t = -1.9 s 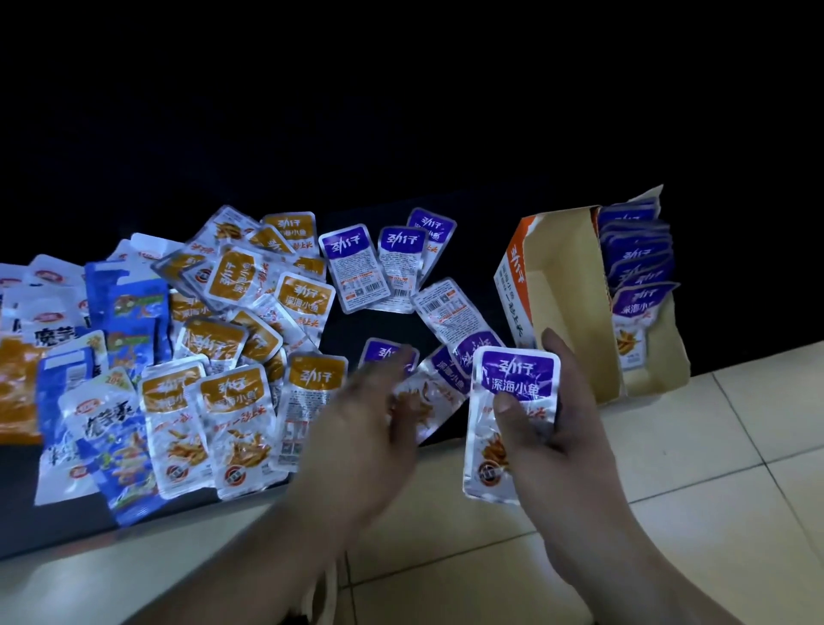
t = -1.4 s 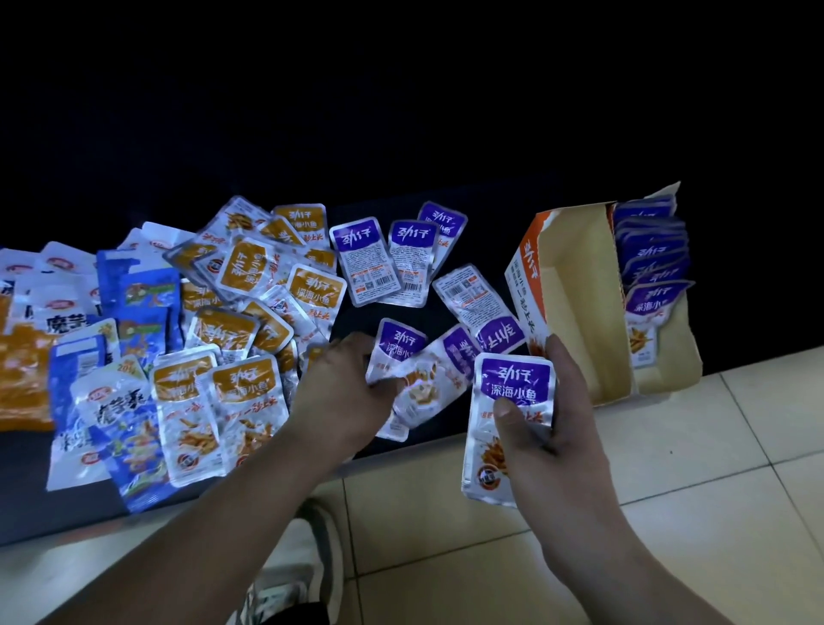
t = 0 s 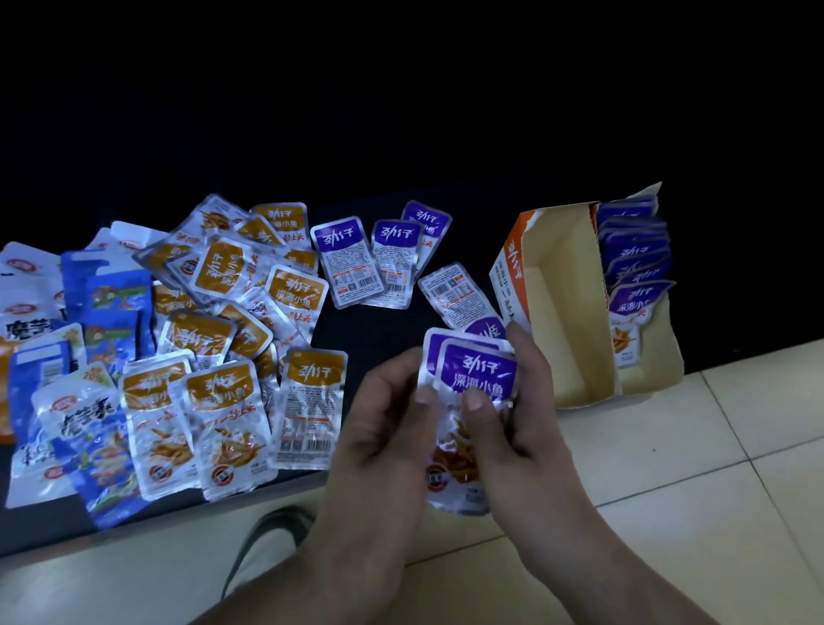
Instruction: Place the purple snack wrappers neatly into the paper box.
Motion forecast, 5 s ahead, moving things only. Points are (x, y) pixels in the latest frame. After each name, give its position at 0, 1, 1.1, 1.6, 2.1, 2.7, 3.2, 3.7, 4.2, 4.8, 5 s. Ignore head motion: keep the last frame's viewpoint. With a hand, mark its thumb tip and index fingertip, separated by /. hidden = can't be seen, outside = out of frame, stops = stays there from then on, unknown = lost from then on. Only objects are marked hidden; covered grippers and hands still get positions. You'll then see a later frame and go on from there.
stack of purple snack packets: (466, 423) (582, 451) (574, 445) (532, 437) (663, 442) (690, 427) (591, 381) (608, 375) (611, 332) (587, 340) (558, 354)
purple snack packet: (462, 304) (478, 326) (458, 341) (541, 438) hidden hidden hidden hidden hidden hidden hidden
paper box with purple packets: (637, 296) (637, 296) (637, 296) (637, 296) (637, 296) (634, 303) (697, 288) stops
orange and white paper box: (558, 303) (558, 303) (558, 303) (558, 303) (558, 303) (530, 275) (511, 272) (511, 272) (497, 268) (502, 282) (502, 281)
left hand: (442, 406)/(443, 361) (436, 324)/(442, 327) (415, 321)/(437, 337) (503, 408)/(501, 434) (635, 425)/(657, 373) (559, 387)/(548, 382) (564, 375)/(551, 299) (574, 382)/(605, 302) (520, 377)/(507, 301) (514, 387)/(512, 319) (515, 386)/(513, 319)
right hand: (472, 395)/(508, 325) (579, 418)/(629, 349) (569, 410)/(625, 345) (544, 396)/(579, 333) (645, 421)/(702, 342) (689, 410)/(769, 333) (583, 379)/(643, 286) (621, 389)/(639, 288) (600, 349)/(642, 254) (580, 353)/(602, 259) (551, 369)/(592, 278)

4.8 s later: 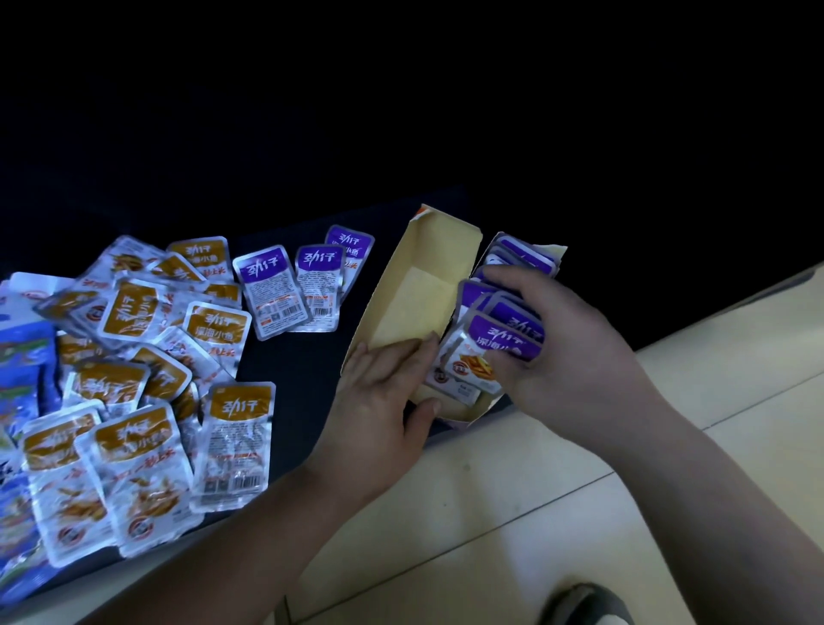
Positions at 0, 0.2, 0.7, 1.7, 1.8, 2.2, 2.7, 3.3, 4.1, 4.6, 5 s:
stack of purple snack packets: (487, 348) (471, 363) (466, 364) (508, 331) stops
purple snack packet: (272, 292) (272, 292) (272, 292) (272, 292) (272, 292) (265, 280) (285, 363) (284, 332) (395, 418) (422, 403) (429, 408)
purple snack packet: (318, 287) (318, 287) (318, 287) (318, 287) (318, 287) (321, 276) (333, 384) (346, 399) (369, 423) (418, 407) (436, 404)
purple snack packet: (348, 255) (348, 255) (348, 255) (348, 255) (348, 255) (348, 255) (360, 347) (328, 364) (352, 353) (340, 408) (411, 412)
paper box with purple packets: (492, 322) (492, 322) (489, 319) (513, 296) stops
orange and white paper box: (412, 299) (412, 298) (408, 297) (440, 304) (434, 297) stops
left hand: (433, 400)/(427, 333) (434, 398)/(428, 333) (431, 403)/(424, 336) (436, 393)/(428, 327) (392, 377)/(389, 326) (350, 329)/(345, 273) (317, 396)/(289, 350) (238, 349)/(259, 326) (335, 391)/(320, 327) (358, 427)/(351, 359) (423, 439)/(379, 340)
right hand: (483, 361)/(488, 271) (467, 378)/(491, 288) (464, 367)/(527, 312) (489, 373)/(554, 314) (473, 378)/(532, 313) (322, 414)/(337, 349) (319, 435)/(356, 364) (320, 425)/(351, 362) (391, 415)/(425, 342) (418, 408)/(446, 325) (432, 396)/(489, 303)

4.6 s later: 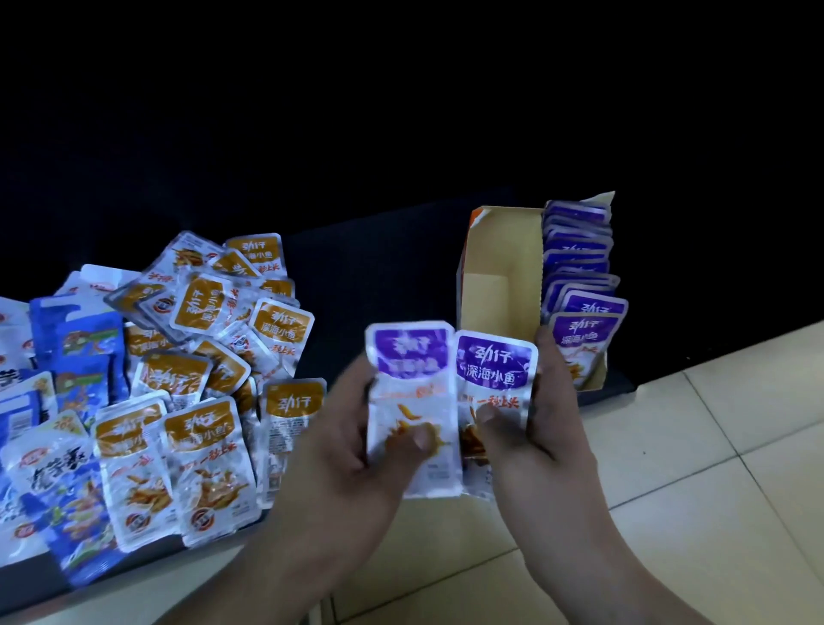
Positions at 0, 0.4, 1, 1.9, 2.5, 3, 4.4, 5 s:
purple snack packet: (494, 406) (525, 413) (654, 472) (658, 363) (568, 353) hidden hidden hidden
purple snack packet: (489, 410) (527, 409) (625, 464) (633, 357) (560, 348) hidden hidden hidden
purple snack packet: (413, 408) (493, 415) (606, 449) (608, 360) (545, 359) (554, 366) (566, 248) (566, 248)
paper box with purple packets: (578, 294) (578, 294) (578, 294) (578, 294) (578, 294) (563, 307) (557, 280) (554, 281)
orange and white paper box: (500, 281) (500, 281) (500, 281) (479, 295) (454, 294) (481, 288) (476, 274) (475, 281)
left hand: (431, 429)/(425, 359) (501, 444)/(454, 341) (590, 458)/(590, 369) (513, 408)/(521, 385) (490, 414)/(507, 385) (500, 400)/(508, 360) (497, 359)/(483, 292) (472, 385)/(466, 330)
right hand: (488, 411)/(521, 327) (524, 401)/(583, 305) (612, 435)/(624, 368) (618, 362)/(643, 276) (554, 358)/(543, 301) (553, 362)/(628, 287) (547, 398)/(597, 326) (520, 413)/(564, 339)

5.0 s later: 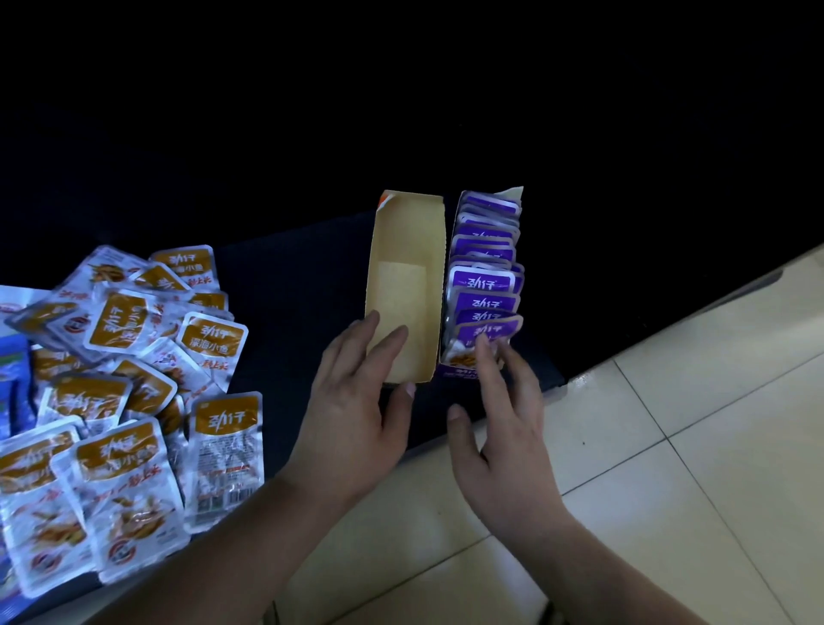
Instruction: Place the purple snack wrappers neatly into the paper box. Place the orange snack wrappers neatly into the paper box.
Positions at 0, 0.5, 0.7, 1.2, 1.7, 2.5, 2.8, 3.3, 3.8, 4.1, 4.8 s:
paper box with purple packets: (483, 283) (477, 229) (477, 225) (469, 210) stops
orange and white paper box: (406, 286) (404, 292) (402, 290) (391, 293) (341, 323) (268, 307) (307, 313) (295, 315) (317, 327) stops
orange snack packet: (121, 497) (121, 497) (121, 497) (121, 497) (121, 497) (121, 497) (121, 497) (121, 497) (140, 483) (153, 469) (141, 476)
left hand: (404, 388)/(397, 334) (386, 374)/(387, 328) (391, 369)/(378, 326) (382, 370)/(352, 310) (353, 433)/(322, 352) (186, 483)/(205, 433) (182, 475)/(188, 438) (151, 500)/(145, 451) (118, 503)/(74, 476) (133, 510)/(97, 473) (96, 503)/(109, 465)
right hand: (450, 412)/(485, 338) (457, 318)/(488, 259) (443, 322)/(462, 274) (460, 280)/(472, 237) (359, 333)/(370, 295) (195, 411)/(212, 355) (225, 438)/(242, 368) (186, 440)/(230, 382) (202, 482)/(222, 435) (181, 470)/(217, 381) (214, 446)/(207, 389)

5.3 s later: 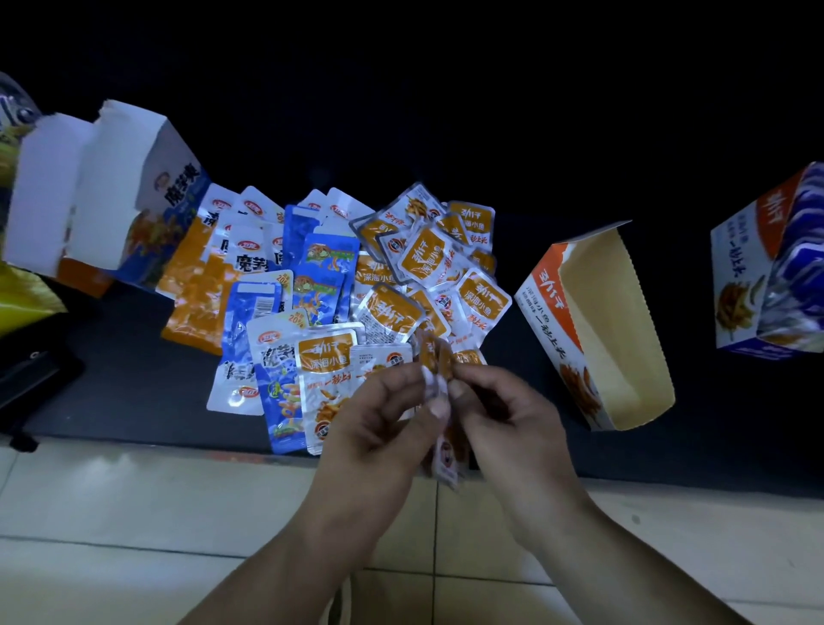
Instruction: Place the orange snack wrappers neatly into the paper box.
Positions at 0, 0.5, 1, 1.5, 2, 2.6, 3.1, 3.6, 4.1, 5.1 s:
orange and white paper box: (599, 330) (599, 330) (602, 309) (570, 366) (552, 370) (584, 368) (584, 368) (566, 354) (568, 357) (592, 345)
orange snack packet: (456, 415) (477, 393) (694, 400) (646, 348) (609, 324) (608, 331) (602, 322) (591, 289) (586, 289) hidden
orange snack packet: (438, 410) (475, 393) (693, 401) (661, 362) (641, 315) (614, 331) (608, 322) (594, 290) (588, 291) (596, 285)
left hand: (436, 406)/(438, 381) (453, 394)/(469, 362) (628, 385)/(600, 281) (515, 402)/(528, 328) (497, 406)/(522, 336) (634, 398)/(580, 268) (597, 387)/(550, 276) (497, 405)/(527, 330) (502, 398)/(519, 326) (402, 406)/(408, 373)
right hand: (450, 386)/(447, 368) (483, 373)/(479, 333) (715, 372)/(750, 313) (654, 348)/(708, 298) (625, 305)/(654, 242) (620, 325)/(632, 266) (622, 307)/(629, 232) (617, 300)/(620, 228) (602, 279)/(642, 233) (435, 378)/(440, 337)

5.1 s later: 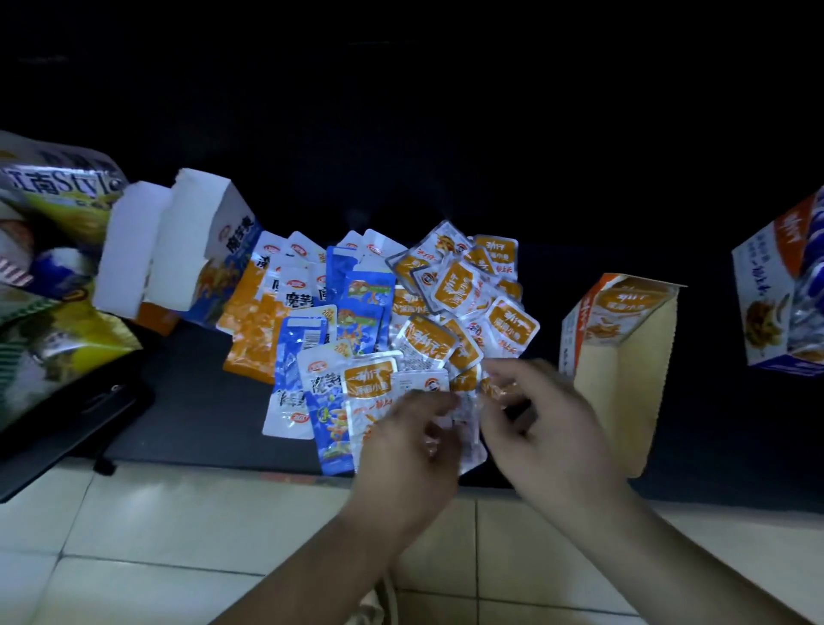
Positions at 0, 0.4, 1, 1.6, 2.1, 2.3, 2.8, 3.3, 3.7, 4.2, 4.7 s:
orange snack packet: (421, 393) (430, 421) (450, 403) (465, 382) (457, 399) (460, 410) (500, 423) (523, 411) (520, 406) (524, 412) (535, 410)
orange snack packet: (368, 402) (385, 402) (374, 394) (375, 409) (384, 391) (418, 405) (502, 423) (522, 413) (519, 406) (519, 412) (534, 410)
orange snack packet: (424, 345) (424, 345) (424, 345) (424, 345) (424, 345) (424, 345) (417, 372) (431, 376) (451, 395) (480, 407) (530, 408)
orange snack packet: hidden hidden hidden hidden hidden hidden hidden hidden hidden (417, 358) (441, 355)
left hand: (442, 428)/(446, 397) (410, 437)/(359, 383) (390, 395)/(376, 352) (382, 440)/(361, 397) (367, 404)/(352, 396) (406, 410)/(387, 388) (410, 414)/(386, 373) (389, 388)/(401, 373) (406, 418)/(436, 392) (473, 418)/(458, 358) (419, 407)/(419, 381)
right hand: (473, 401)/(476, 362) (416, 428)/(450, 375) (442, 390)/(447, 331) (470, 371)/(475, 346) (470, 370)/(473, 322) (458, 366)/(463, 325) (507, 381)/(533, 323) (515, 373)/(538, 318) (514, 363)/(524, 321) (517, 357)/(529, 312) (530, 364)/(568, 302)

